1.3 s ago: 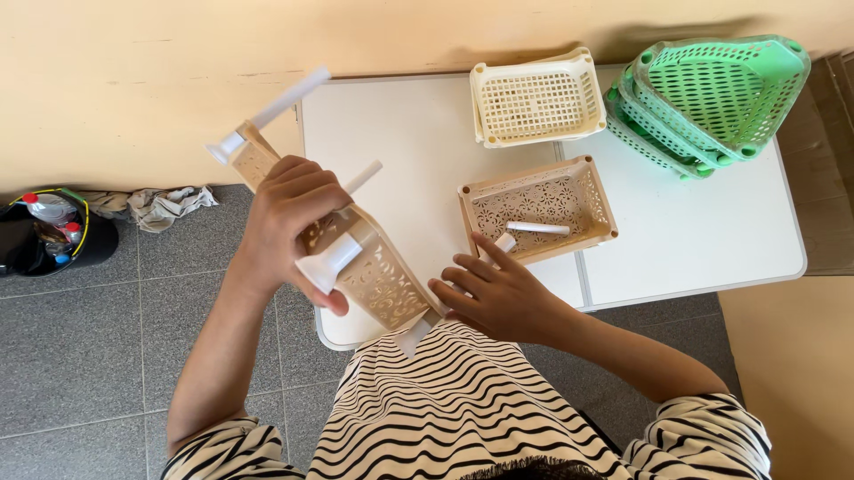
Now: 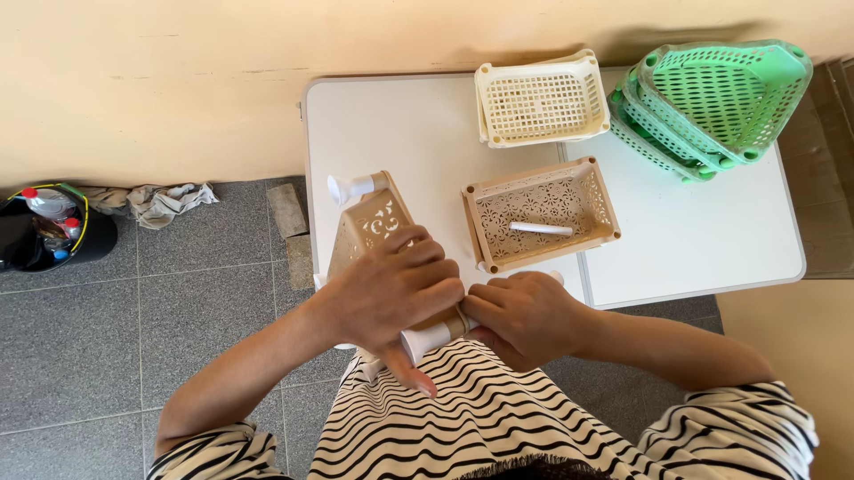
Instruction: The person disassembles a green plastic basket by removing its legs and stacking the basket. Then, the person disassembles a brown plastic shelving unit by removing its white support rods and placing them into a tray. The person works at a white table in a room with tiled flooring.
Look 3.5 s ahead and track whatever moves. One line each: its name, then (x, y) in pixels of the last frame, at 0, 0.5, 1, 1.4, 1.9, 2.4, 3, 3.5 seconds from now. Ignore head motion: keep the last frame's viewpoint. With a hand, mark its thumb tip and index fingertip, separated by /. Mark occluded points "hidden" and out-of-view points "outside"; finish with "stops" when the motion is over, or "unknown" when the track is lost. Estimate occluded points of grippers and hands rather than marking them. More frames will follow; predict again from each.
brown plastic shelf tray with white legs: (384, 273) (325, 294) (346, 273) (338, 251) (322, 255) (375, 249) (398, 298) (397, 302)
white support rod: hidden (533, 224) (521, 228) (519, 242) stops
left hand: (438, 402)/(435, 298) (356, 445)/(368, 332) (389, 420)/(393, 324) (377, 400)/(384, 295) (225, 379)/(278, 239) (420, 342)/(444, 262) (405, 352)/(430, 295) (423, 347)/(434, 293)
right hand: (469, 337)/(476, 316) (529, 232)/(540, 235) (501, 231)/(500, 217) (480, 298)/(461, 266) (452, 318)/(449, 309) (453, 322)/(448, 294) (459, 328)/(453, 302) (464, 323)/(459, 301)

